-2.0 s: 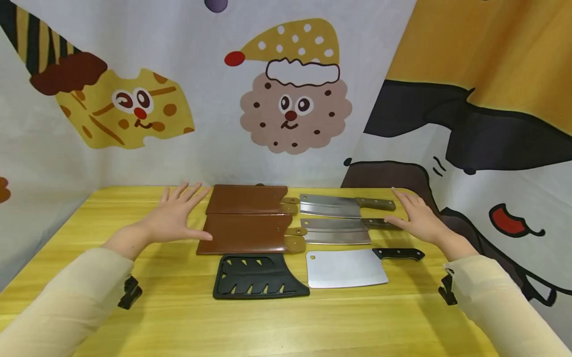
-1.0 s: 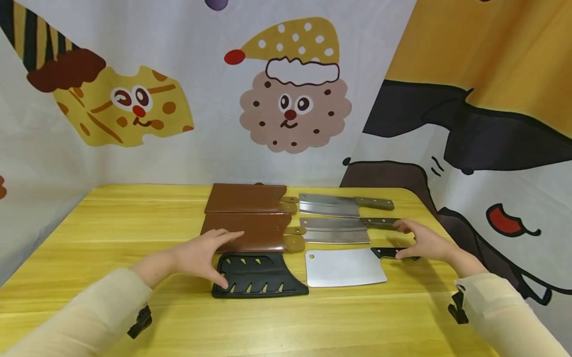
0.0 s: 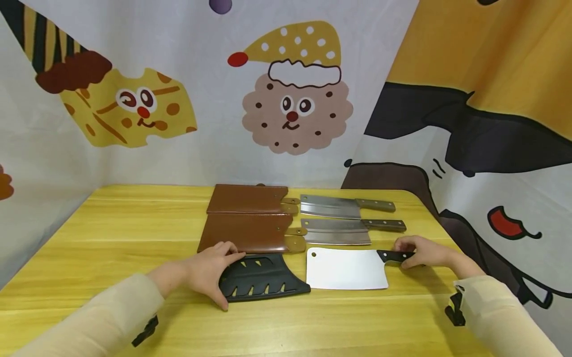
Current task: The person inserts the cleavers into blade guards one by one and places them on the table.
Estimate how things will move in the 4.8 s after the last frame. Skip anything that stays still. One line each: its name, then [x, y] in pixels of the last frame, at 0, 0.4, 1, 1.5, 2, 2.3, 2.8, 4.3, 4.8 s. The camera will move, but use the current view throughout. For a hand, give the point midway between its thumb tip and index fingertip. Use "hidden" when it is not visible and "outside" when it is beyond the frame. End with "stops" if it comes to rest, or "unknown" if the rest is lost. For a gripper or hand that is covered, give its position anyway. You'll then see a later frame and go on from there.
black plastic blade guard: [258, 278] [255, 277] [252, 255] [253, 249] [258, 250] [252, 250] stops
black-handled cleaver: [360, 268] [361, 268] [369, 243] [367, 245] [362, 251] [369, 244] [368, 246] stops
left hand: [240, 281] [237, 280] [232, 257] [233, 252] stops
right hand: [401, 262] [406, 258] [418, 242] [415, 242] [410, 241] [419, 240] [417, 240] [417, 235] [414, 236]

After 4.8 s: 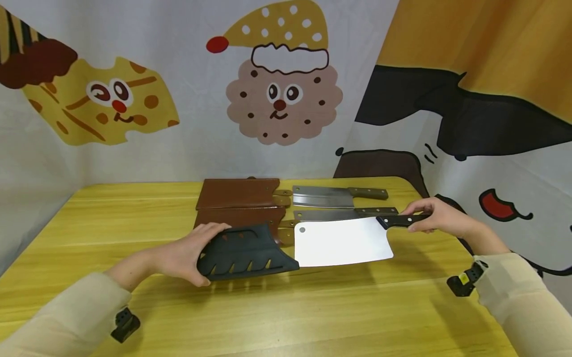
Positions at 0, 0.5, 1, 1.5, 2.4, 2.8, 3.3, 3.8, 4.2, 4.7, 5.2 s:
black plastic blade guard: [242, 252] [250, 251] [257, 251] [262, 253] [277, 244] [278, 247] [276, 256] [274, 269] [271, 274] stops
black-handled cleaver: [357, 238] [343, 239] [334, 242] [337, 240] [320, 233] [314, 234] [309, 244] [307, 257] [306, 262] stops
left hand: [225, 252] [231, 251] [238, 250] [242, 254] [255, 246] [257, 251] [256, 260] [254, 273] [253, 276] [231, 235] [222, 221]
right hand: [407, 225] [391, 225] [382, 226] [384, 221] [355, 225] [345, 229] [341, 239] [338, 253] [336, 259] [347, 235] [362, 215]

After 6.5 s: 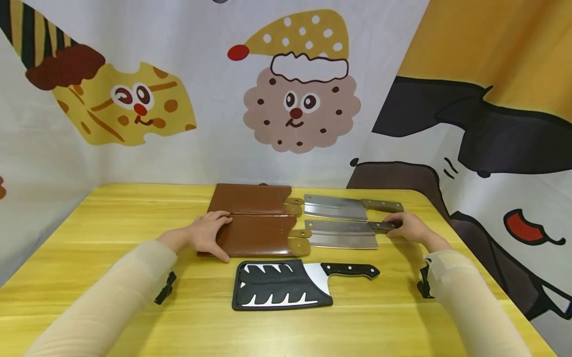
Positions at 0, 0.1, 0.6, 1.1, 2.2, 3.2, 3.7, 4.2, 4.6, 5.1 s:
brown leather blade sheath: [252, 236] [253, 236] [255, 239] [257, 241] [251, 235] [253, 232] [254, 231] [257, 229] [259, 229] [266, 229]
cleaver with dark wooden handle: [353, 234] [353, 234] [357, 235] [358, 236] [374, 216] [353, 230] [348, 230] [341, 229] [336, 228] [331, 227]
right hand: [385, 231] [386, 231] [392, 233] [396, 233] [419, 222] [396, 225] [390, 224] [380, 222] [374, 221] [363, 220]

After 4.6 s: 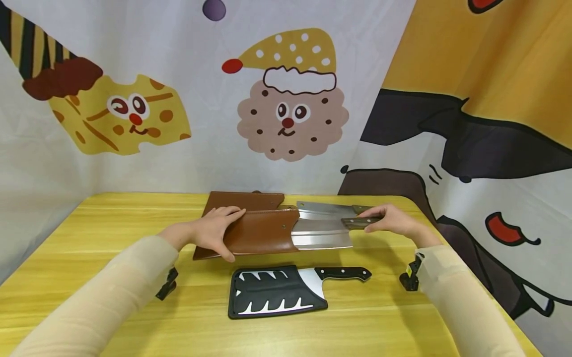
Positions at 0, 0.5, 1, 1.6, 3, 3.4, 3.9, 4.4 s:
brown leather blade sheath: [253, 233] [260, 234] [267, 233] [267, 233] [264, 243] [263, 243] stops
cleaver with dark wooden handle: [327, 232] [322, 231] [319, 229] [315, 226] [308, 237] stops
left hand: [241, 234] [249, 234] [255, 233] [256, 232] [254, 242] [252, 245] [244, 221] [239, 202]
right hand: [364, 225] [353, 224] [342, 223] [332, 224] [316, 237] [314, 238] [323, 226] [350, 210]

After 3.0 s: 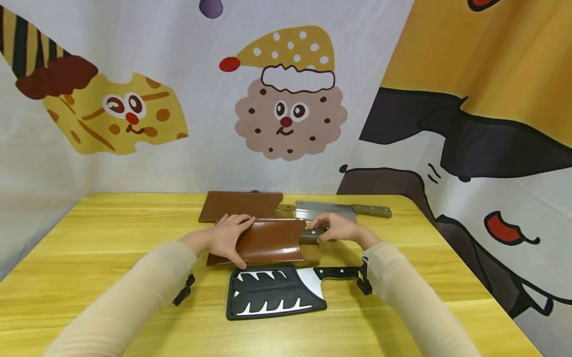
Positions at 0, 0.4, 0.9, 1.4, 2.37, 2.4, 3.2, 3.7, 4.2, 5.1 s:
brown leather blade sheath: [245, 205] [245, 205] [245, 205] [245, 205] [250, 203] [250, 203] [232, 206] [226, 202] [231, 204] [240, 206]
cleaver with light wooden handle: [339, 209] [339, 209] [339, 209] [339, 209] [334, 208] [334, 208] [333, 208] [339, 201] [338, 200] [324, 207]
left hand: [253, 242] [250, 245] [242, 221] [237, 202] [244, 205] [244, 205] [223, 211] [218, 206] [224, 206] [235, 207]
right hand: [315, 237] [312, 238] [322, 225] [349, 210] [368, 212] [368, 213] [375, 218] [383, 208] [383, 206] [368, 205]

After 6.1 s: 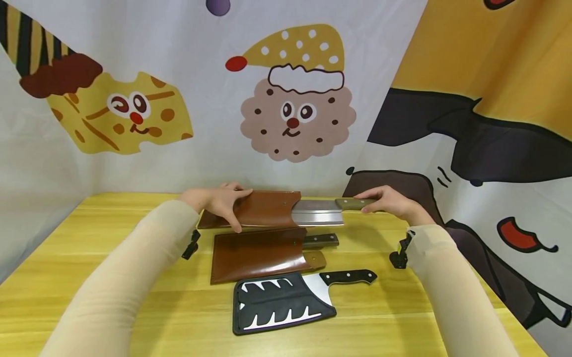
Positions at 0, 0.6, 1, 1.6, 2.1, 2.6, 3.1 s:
brown leather blade sheath: [256, 209] [259, 209] [263, 209] [268, 208] stops
cleaver with light wooden handle: [324, 211] [319, 210] [317, 208] [316, 205] [315, 204] [316, 203] [310, 207]
right hand: [361, 206] [350, 205] [342, 203] [335, 202] [330, 203] [325, 204] [332, 202]

